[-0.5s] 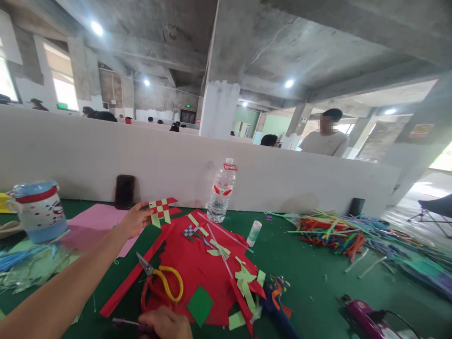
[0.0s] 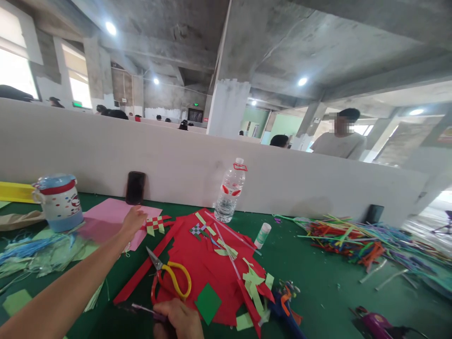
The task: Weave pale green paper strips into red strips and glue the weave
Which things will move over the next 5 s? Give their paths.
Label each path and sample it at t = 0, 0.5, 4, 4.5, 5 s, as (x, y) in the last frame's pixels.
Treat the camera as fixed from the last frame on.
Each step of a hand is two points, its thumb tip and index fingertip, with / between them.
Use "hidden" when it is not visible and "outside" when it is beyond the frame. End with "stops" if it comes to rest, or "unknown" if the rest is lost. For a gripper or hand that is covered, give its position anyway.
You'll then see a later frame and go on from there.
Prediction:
long pale green paper strip: (19, 303) (19, 303) hidden hidden outside
red and green woven paper piece: (163, 217) (156, 225) (107, 249) (102, 253) (102, 253)

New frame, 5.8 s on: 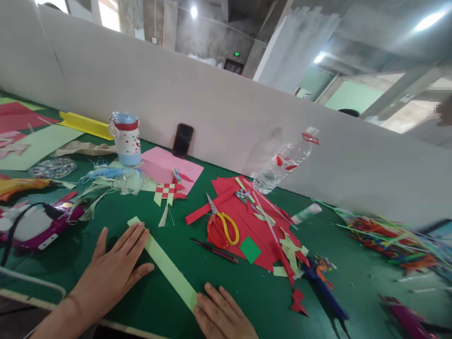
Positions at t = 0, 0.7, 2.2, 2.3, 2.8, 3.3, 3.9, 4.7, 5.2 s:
long pale green paper strip: (167, 267) (164, 262) (162, 267) (162, 269) (160, 258) (173, 276) (170, 269) (156, 252) (171, 277)
right hand: (201, 322)/(190, 310) (166, 315)/(170, 288) (149, 257)/(143, 233) (150, 258)/(143, 234) (164, 292)/(159, 263) (194, 311)/(191, 309) (174, 223)/(175, 220) (150, 284)/(153, 252) outside/(194, 310)

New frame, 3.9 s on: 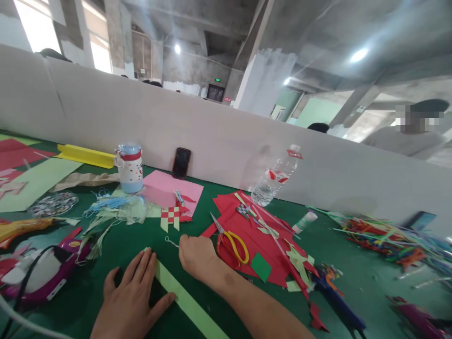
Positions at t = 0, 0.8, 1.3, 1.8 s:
long pale green paper strip: (185, 300) (169, 283) (188, 310) (187, 313)
left hand: (169, 288)/(158, 255) (162, 289)/(155, 257) (163, 292)/(154, 258) (158, 290)/(156, 258)
right hand: (183, 249)/(184, 245) (168, 322)/(167, 285) outside outside

